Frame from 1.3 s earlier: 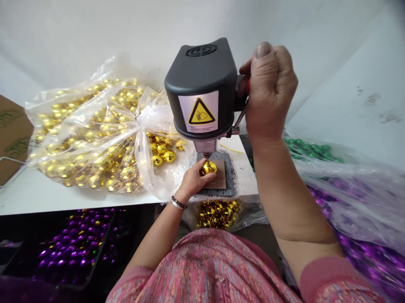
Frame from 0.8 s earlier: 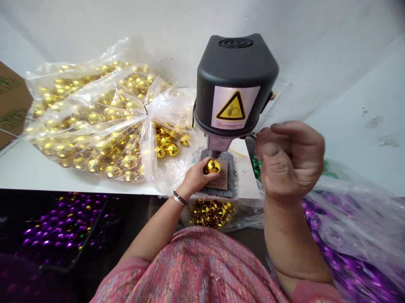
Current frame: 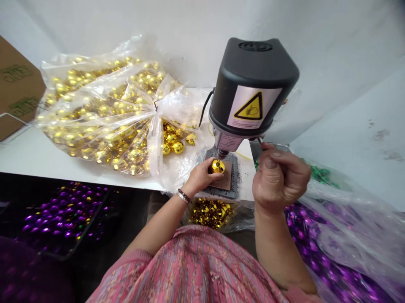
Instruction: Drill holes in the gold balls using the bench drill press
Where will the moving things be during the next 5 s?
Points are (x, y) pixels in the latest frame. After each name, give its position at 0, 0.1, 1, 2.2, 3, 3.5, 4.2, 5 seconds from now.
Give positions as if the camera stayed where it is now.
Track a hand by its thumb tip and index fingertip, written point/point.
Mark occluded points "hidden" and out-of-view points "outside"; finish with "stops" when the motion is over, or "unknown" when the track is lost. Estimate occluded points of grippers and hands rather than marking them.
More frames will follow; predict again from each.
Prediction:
shiny gold ball: (178, 147) (178, 147) (178, 147) (179, 151) (202, 163) (210, 163) (218, 167) (217, 168)
drill press lever with red knob: (263, 148) (262, 148) (288, 133) (285, 139) (289, 100) (293, 100) (290, 101) (268, 145)
left hand: (221, 174)/(218, 163) (221, 174)/(218, 161) (216, 182)/(215, 163) (180, 156)/(176, 147) (200, 157)/(200, 158) (214, 166)/(210, 158) (219, 174)/(216, 158) (221, 175)/(218, 159)
right hand: (262, 164)/(269, 156) (264, 163)/(271, 157) (321, 100)/(295, 101) (314, 118)/(290, 119) (326, 44)/(299, 69) (342, 53)/(300, 71) (330, 44)/(302, 73) (276, 156)/(274, 140)

